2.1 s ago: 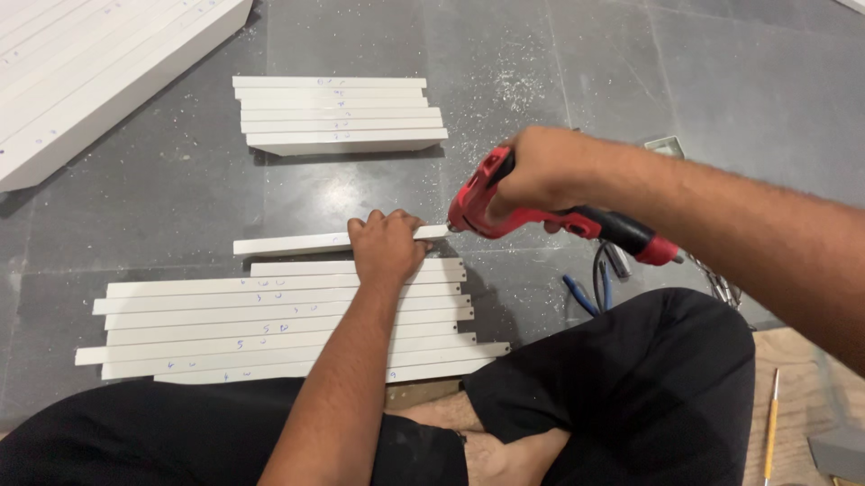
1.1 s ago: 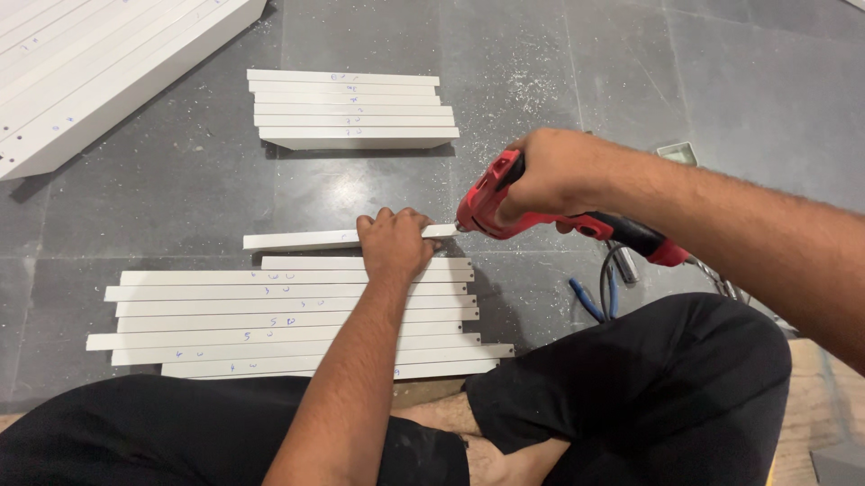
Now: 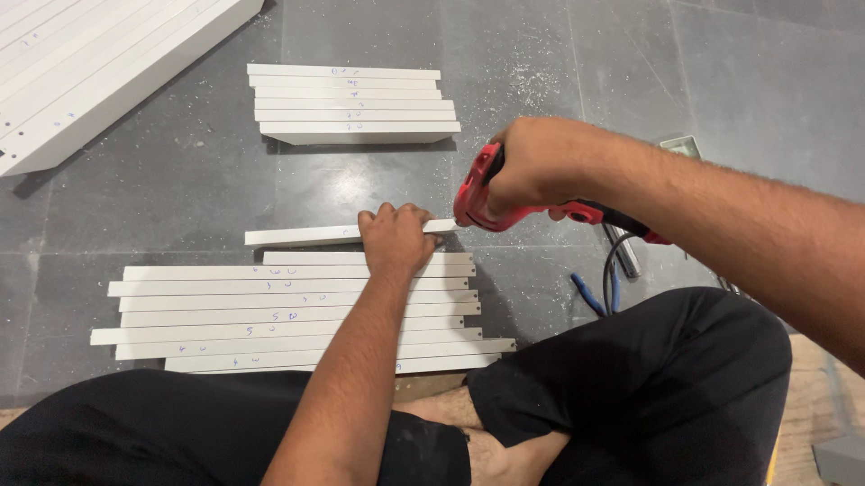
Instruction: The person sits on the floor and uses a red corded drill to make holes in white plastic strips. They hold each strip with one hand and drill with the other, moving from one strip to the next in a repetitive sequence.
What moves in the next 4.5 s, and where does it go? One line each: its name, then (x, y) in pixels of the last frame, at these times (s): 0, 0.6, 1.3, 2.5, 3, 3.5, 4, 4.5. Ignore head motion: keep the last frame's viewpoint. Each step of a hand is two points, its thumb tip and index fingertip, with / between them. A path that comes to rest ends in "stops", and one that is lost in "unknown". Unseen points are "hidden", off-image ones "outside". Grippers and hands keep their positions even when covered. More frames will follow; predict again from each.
red corded drill: (507, 203) (484, 205) (500, 215) (512, 217) (527, 205) (557, 199) (554, 197) (569, 199)
right hand: (505, 210)/(501, 186) (493, 204)/(512, 205) (524, 214)/(507, 209) (535, 218)/(518, 211) (553, 207)/(536, 202) (553, 206)/(558, 197) (546, 208)/(542, 185) (546, 205)/(548, 193)

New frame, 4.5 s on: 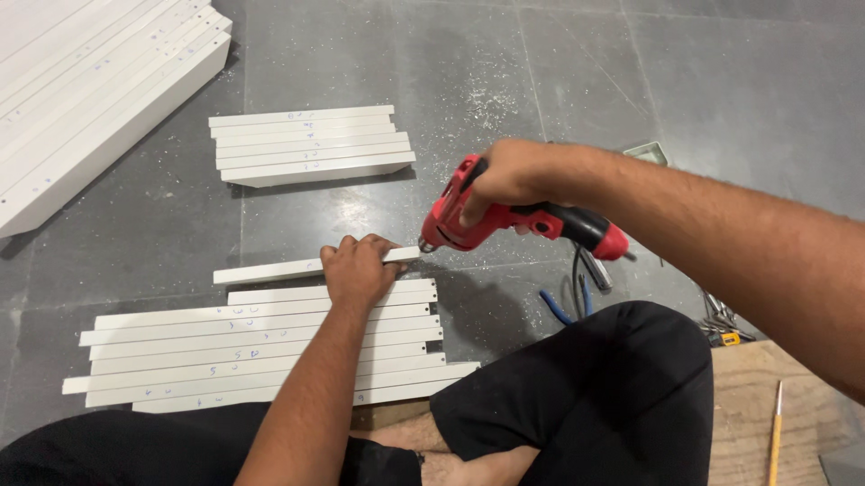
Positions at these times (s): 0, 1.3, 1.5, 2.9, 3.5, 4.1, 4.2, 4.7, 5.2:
red corded drill: (497, 216) (527, 205) (544, 192) (429, 220) (561, 180) (604, 183) (626, 174) (556, 208) (520, 211)
short white plastic strip: (316, 266) (319, 266) (318, 265) (312, 265) (308, 263) (310, 249) (305, 241) (298, 196) (260, 211)
left hand: (404, 268)/(395, 254) (403, 270)/(391, 253) (404, 270)/(392, 253) (398, 264)/(391, 250) (380, 258)/(386, 243) (381, 245)/(379, 227) (381, 235)/(384, 211) (375, 128)/(371, 90) (363, 124)/(330, 96)
right hand: (471, 224)/(482, 211) (510, 209)/(519, 188) (529, 206)/(532, 181) (442, 240)/(430, 205) (570, 212)/(554, 154) (644, 219)/(582, 178) (676, 228)/(600, 182) (590, 242)/(544, 191) (552, 257)/(507, 184)

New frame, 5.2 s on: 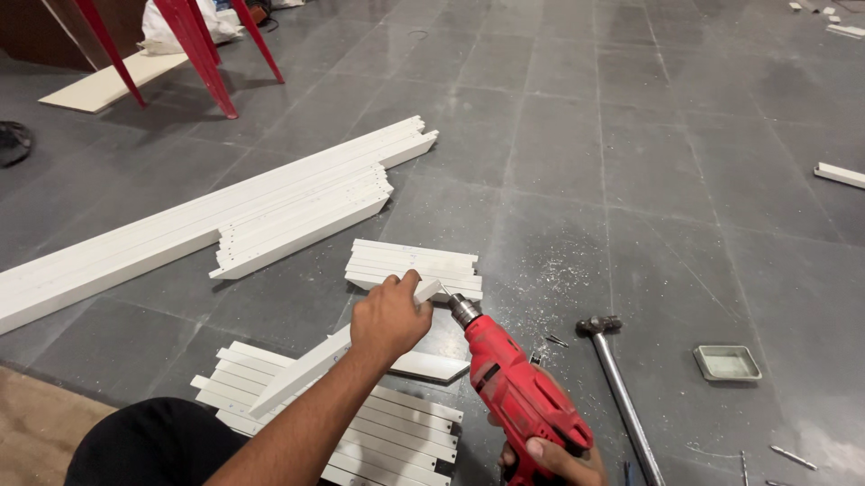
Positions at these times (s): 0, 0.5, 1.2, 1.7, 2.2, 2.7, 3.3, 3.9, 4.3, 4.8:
red corded drill: (524, 398) (511, 398) (512, 401) (508, 401) (511, 401) (518, 416) (521, 416) (703, 395) (696, 409) (638, 412)
short white plastic strip: (345, 346) (330, 353) (328, 366) (325, 366) (341, 375) (349, 385) (362, 383) (314, 382) (379, 318) (403, 361)
left hand: (425, 306)/(412, 286) (422, 321)/(401, 293) (443, 344)/(395, 307) (436, 346)/(394, 311) (404, 337)/(401, 315) (409, 335)/(406, 320) (414, 334)/(413, 315) (372, 340)/(366, 316) (436, 336)/(439, 316) (447, 381)/(453, 356)
right hand: (534, 446)/(528, 375) (521, 450)/(517, 372) (525, 457)/(515, 376) (524, 451)/(515, 380) (526, 446)/(521, 401) (544, 442)/(517, 409) (557, 441)/(523, 403) (717, 457)/(680, 390) (724, 448)/(686, 396) (654, 432)/(630, 400)

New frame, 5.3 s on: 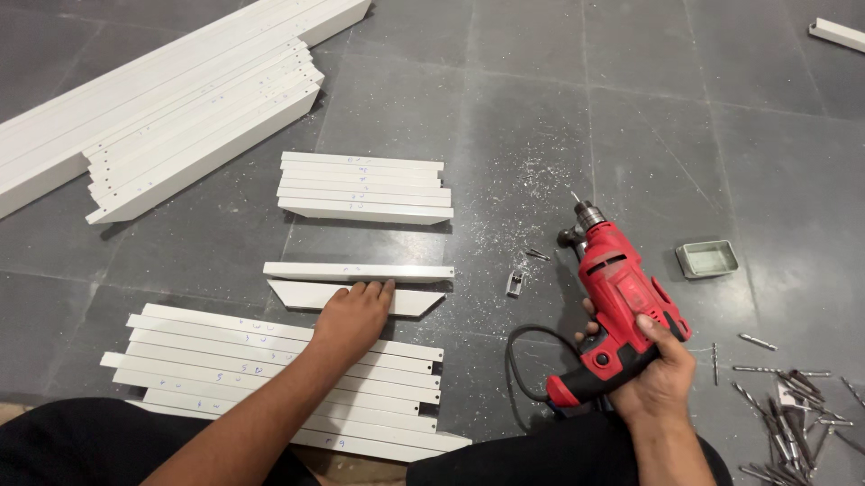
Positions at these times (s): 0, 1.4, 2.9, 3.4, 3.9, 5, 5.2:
red corded drill: (624, 300) (608, 308) (597, 311) (592, 309) (557, 298) (519, 302) (518, 302)
short white plastic strip: (358, 271) (356, 318) (361, 324) stops
short white plastic strip: (355, 298) (352, 325) (360, 337) stops
short white plastic strip: (365, 208) (365, 208) (378, 219) (366, 283) (350, 284) (343, 285) (342, 285)
left hand: (371, 312)/(385, 282) (380, 317)/(378, 316) (383, 223)/(383, 211) (387, 302)/(393, 279) (428, 314)/(427, 294) stops
right hand: (645, 320)/(615, 288) (624, 326)/(600, 298) (612, 334)/(596, 313) (607, 333)/(593, 307) (564, 328)/(572, 270) (514, 329)/(521, 271) (513, 327)/(522, 271)

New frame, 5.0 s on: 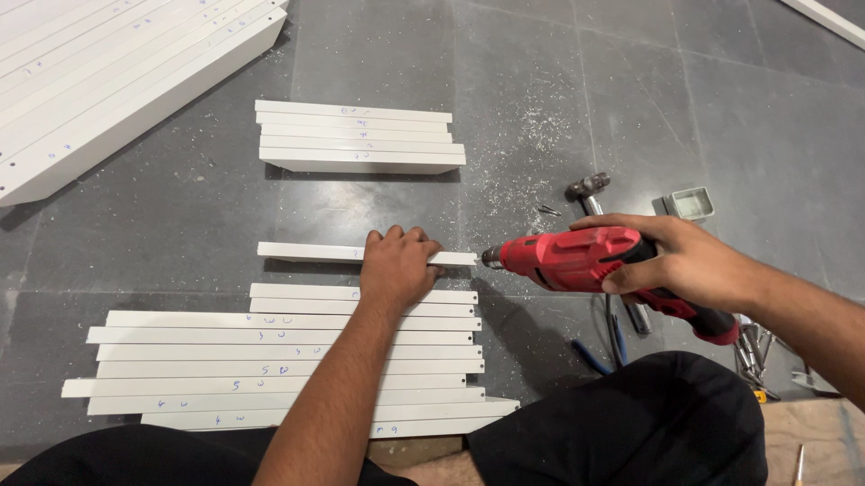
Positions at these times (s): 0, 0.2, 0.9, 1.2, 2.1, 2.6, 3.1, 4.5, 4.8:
red corded drill: (588, 262) (588, 262) (583, 250) (549, 243) (537, 244) (545, 247) (544, 238) (519, 245) (498, 245)
right hand: (598, 290)/(576, 230) (598, 289)/(578, 230) (570, 263)/(572, 232) (514, 251)/(530, 231) (503, 257)/(518, 223) (514, 266)/(534, 229) (510, 258)/(530, 224) (496, 257)/(513, 231) (509, 244)/(520, 244)

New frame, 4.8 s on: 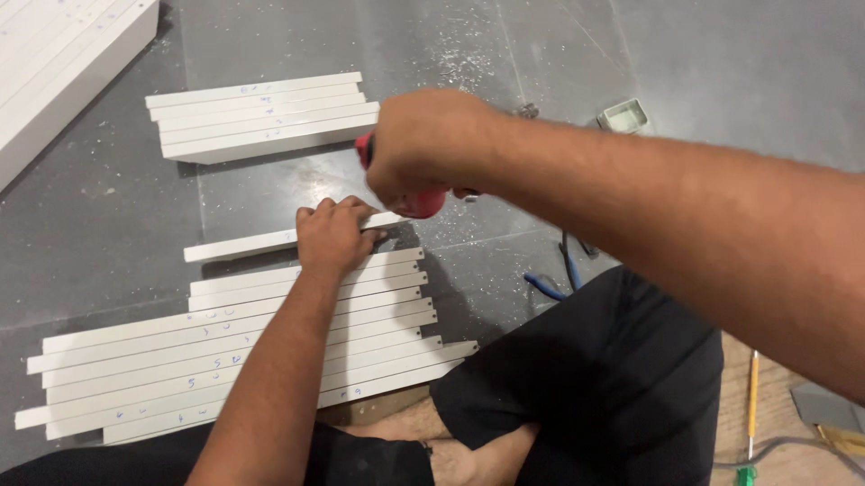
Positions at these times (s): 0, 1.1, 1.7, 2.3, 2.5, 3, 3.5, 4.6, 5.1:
red corded drill: (416, 196) (447, 189) (455, 175) (521, 147) (527, 177) (501, 166) (500, 167) (517, 174) (509, 175)
short white plastic strip: (270, 135) (270, 135) (270, 135) (270, 135) (270, 135) (270, 135) (284, 134) (304, 216) (306, 219)
left hand: (386, 234)/(375, 215) (385, 235)/(379, 216) (384, 236)/(377, 221) (382, 222)/(368, 212) (363, 234)/(356, 236) (351, 175)/(334, 152) (304, 131)/(301, 119) (383, 219)/(370, 203) (384, 223)/(370, 204)
right hand: (425, 192)/(440, 191) (457, 199)/(462, 183) (449, 187)/(440, 163) (538, 150)/(522, 129) (537, 178)/(528, 168) (513, 170)/(501, 159) (510, 169)/(499, 166) (518, 190)/(519, 145) (509, 192)/(510, 143)

